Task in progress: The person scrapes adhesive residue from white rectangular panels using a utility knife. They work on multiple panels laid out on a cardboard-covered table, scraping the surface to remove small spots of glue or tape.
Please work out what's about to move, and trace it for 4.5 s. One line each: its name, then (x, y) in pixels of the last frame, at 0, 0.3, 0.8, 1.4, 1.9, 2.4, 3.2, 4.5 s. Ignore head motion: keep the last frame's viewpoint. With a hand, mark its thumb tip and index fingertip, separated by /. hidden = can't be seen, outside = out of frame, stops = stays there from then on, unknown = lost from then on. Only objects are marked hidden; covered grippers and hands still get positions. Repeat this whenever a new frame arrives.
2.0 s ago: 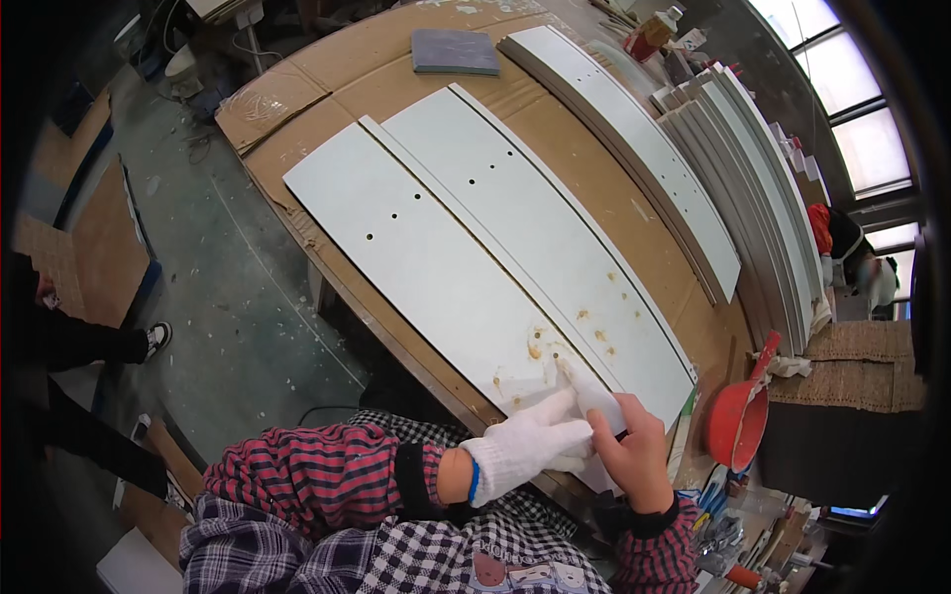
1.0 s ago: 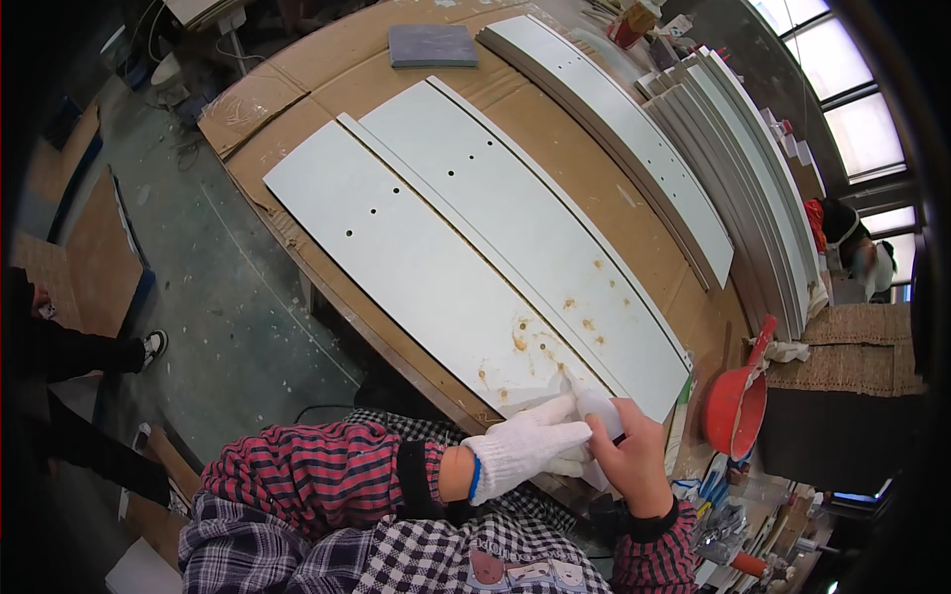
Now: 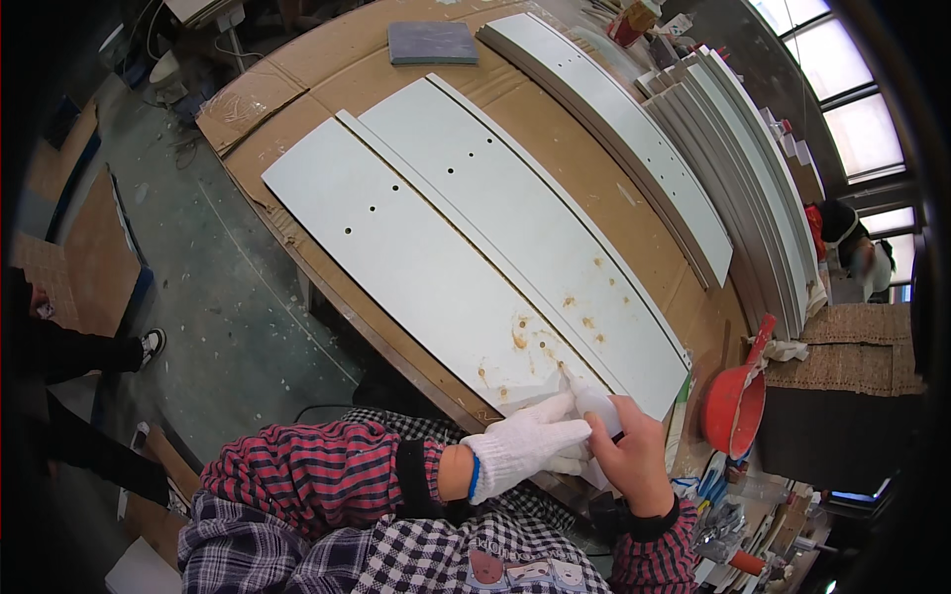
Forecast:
small translucent glue bottle: (596, 407) (596, 406) (608, 429) (592, 431) (568, 449) (567, 449) (569, 450) (555, 432)
left hand: (584, 424)/(591, 414) (587, 426)/(590, 410) (605, 447)/(606, 436) (580, 457)/(580, 428) (555, 470)/(568, 454) (552, 468)/(567, 456) (556, 469)/(570, 459) (543, 449)/(558, 440)
right hand: (588, 420)/(599, 408) (588, 420)/(600, 408) (598, 443)/(610, 429) (583, 445)/(595, 425) (558, 465)/(571, 445) (558, 463)/(569, 446) (562, 464)/(573, 446) (548, 450)/(560, 428)

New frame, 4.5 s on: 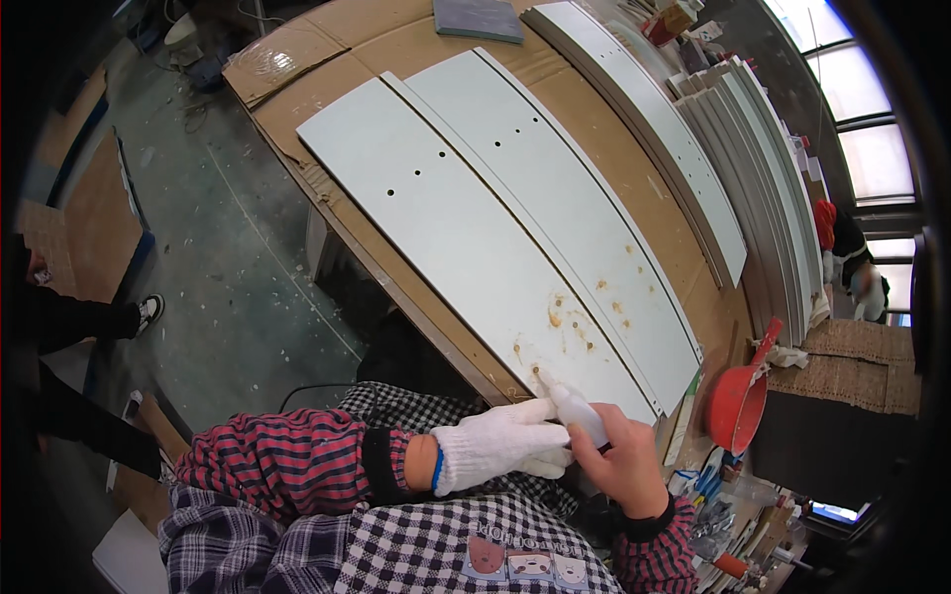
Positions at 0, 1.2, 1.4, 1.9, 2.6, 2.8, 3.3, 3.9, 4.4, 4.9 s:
small translucent glue bottle: (578, 414) (564, 395) (564, 395) (572, 401) (565, 397) (565, 398) (574, 413) (565, 434) (606, 421) (658, 389)
left hand: (570, 430)/(579, 423) (548, 407)/(567, 402) (549, 407)/(568, 403) (554, 419)/(570, 402) (554, 414)/(569, 412) (553, 415)/(569, 413) (564, 431)/(569, 416) (568, 453)/(568, 436) (605, 440)/(603, 421) (643, 421)/(628, 366)
right hand: (571, 432)/(583, 411) (558, 412)/(569, 391) (557, 412)/(569, 391) (562, 419)/(574, 396) (555, 416)/(570, 393) (555, 415)/(569, 393) (572, 434)/(570, 405) (556, 460)/(563, 416) (594, 441)/(609, 404) (648, 397)/(657, 379)

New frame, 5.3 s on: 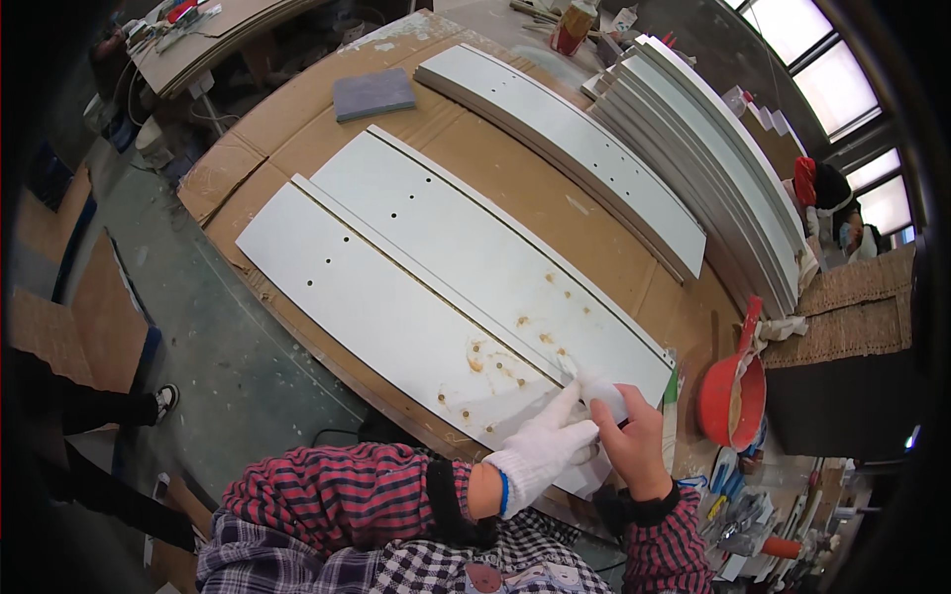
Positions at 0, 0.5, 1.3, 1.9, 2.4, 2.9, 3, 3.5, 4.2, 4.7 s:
small translucent glue bottle: (602, 394) (600, 392) (600, 391) (600, 391) (600, 392) (601, 392) (601, 390) (588, 376) stops
left hand: (595, 420)/(579, 391) (596, 413)/(575, 392) (595, 415)/(579, 390) (596, 416)/(579, 392) (596, 414)/(579, 390) (596, 412)/(581, 390) (595, 411)/(581, 388) (584, 397)/(575, 372) stops

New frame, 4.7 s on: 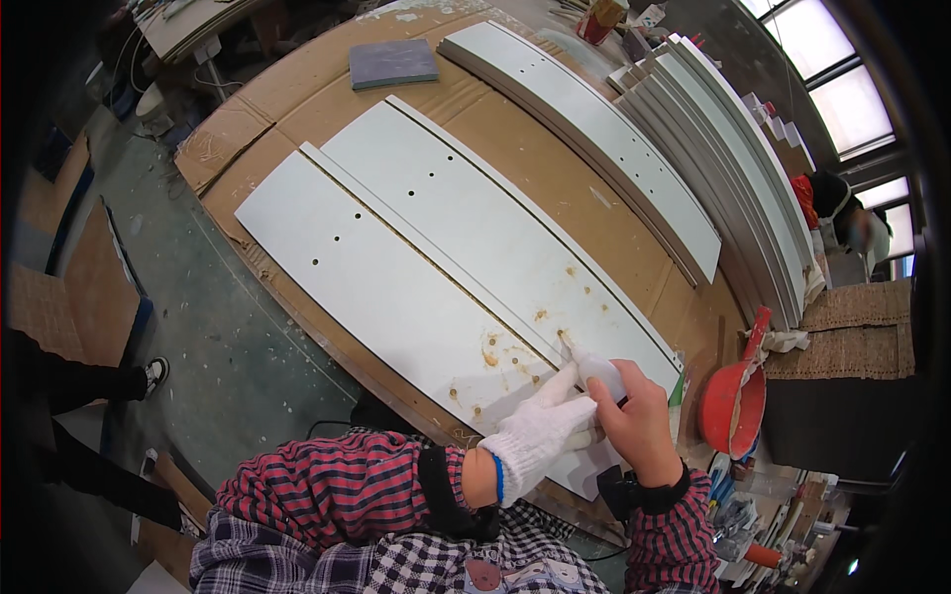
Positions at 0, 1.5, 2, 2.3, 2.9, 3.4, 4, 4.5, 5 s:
small translucent glue bottle: (599, 374) (585, 354) (588, 360) (606, 353) (609, 307) stops
left hand: (594, 398)/(588, 370) (579, 376)/(585, 353) (581, 381)/(589, 358) (604, 377)/(608, 354) (613, 331)/(621, 314) stops
right hand: (592, 384)/(603, 370) (577, 363)/(590, 347) (579, 370)/(592, 354) (598, 361)/(610, 345) (605, 316)/(618, 310) stops

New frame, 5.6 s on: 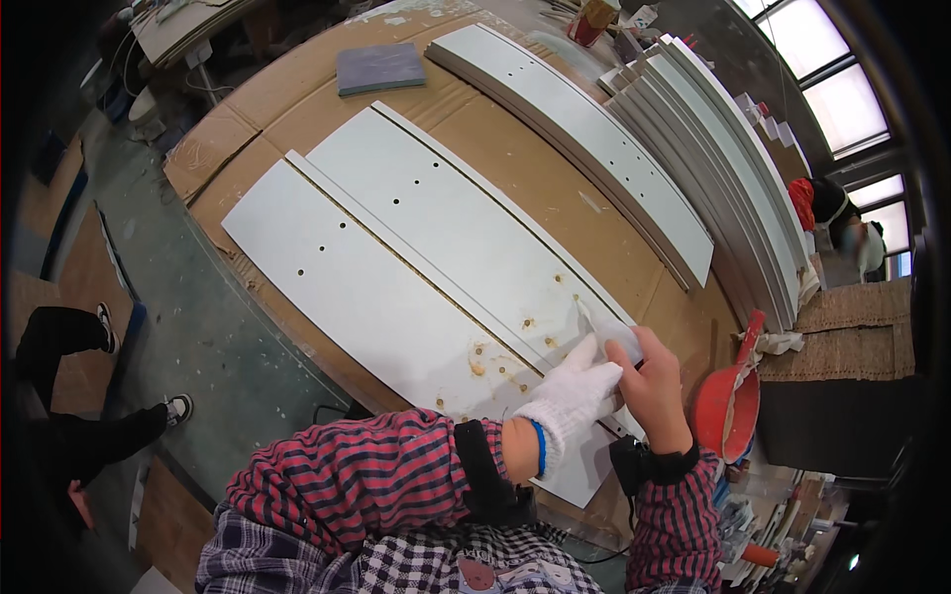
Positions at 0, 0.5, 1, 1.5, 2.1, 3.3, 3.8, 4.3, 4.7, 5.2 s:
small translucent glue bottle: (617, 339) (613, 334) (612, 333) (626, 353) (628, 353) (631, 362) (644, 410) (756, 405) (746, 403) (723, 405)
left hand: (620, 362)/(620, 343) (616, 357)/(612, 335) (616, 355)/(616, 331) (627, 376)/(625, 356) (630, 378)/(632, 356) (628, 388)/(631, 370) (618, 438)/(614, 393) (465, 386)/(481, 345) (301, 347)/(318, 302) (263, 379)/(277, 332)
right hand: (611, 347)/(620, 335) (606, 341)/(617, 332) (607, 340)/(617, 332) (618, 358)/(625, 349) (621, 360)/(629, 351) (620, 365)/(620, 361) (620, 412)/(623, 397) (733, 399)/(735, 393) (731, 396)/(735, 394) (704, 398)/(705, 399)

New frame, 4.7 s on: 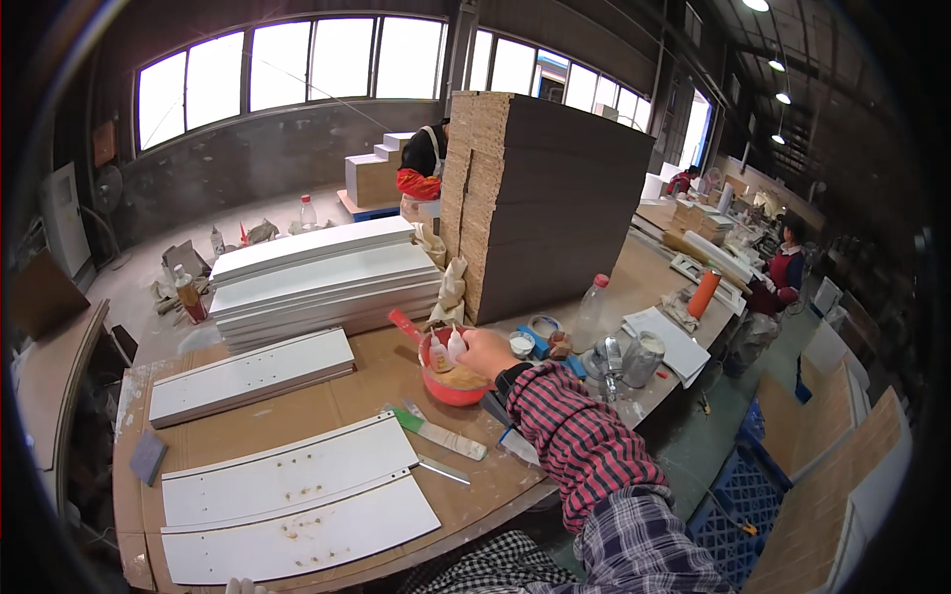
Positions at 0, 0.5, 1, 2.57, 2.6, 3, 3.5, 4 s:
white grooved panel with glue spots: (290, 541) (290, 541) (290, 541) (303, 545) (303, 545) (309, 559) stops
left hand: outside/(232, 579) outside outside (200, 531)/(176, 504) (200, 531)/(175, 504) (199, 540)/(170, 516) (217, 569)/(180, 544) (223, 568)/(182, 551)
right hand: (455, 356)/(462, 347) (465, 372)/(471, 369) (473, 346)/(482, 346) (417, 455)/(422, 447) (417, 455)/(421, 447) (424, 479)/(434, 472) (462, 434)/(463, 414) (470, 435)/(475, 418)

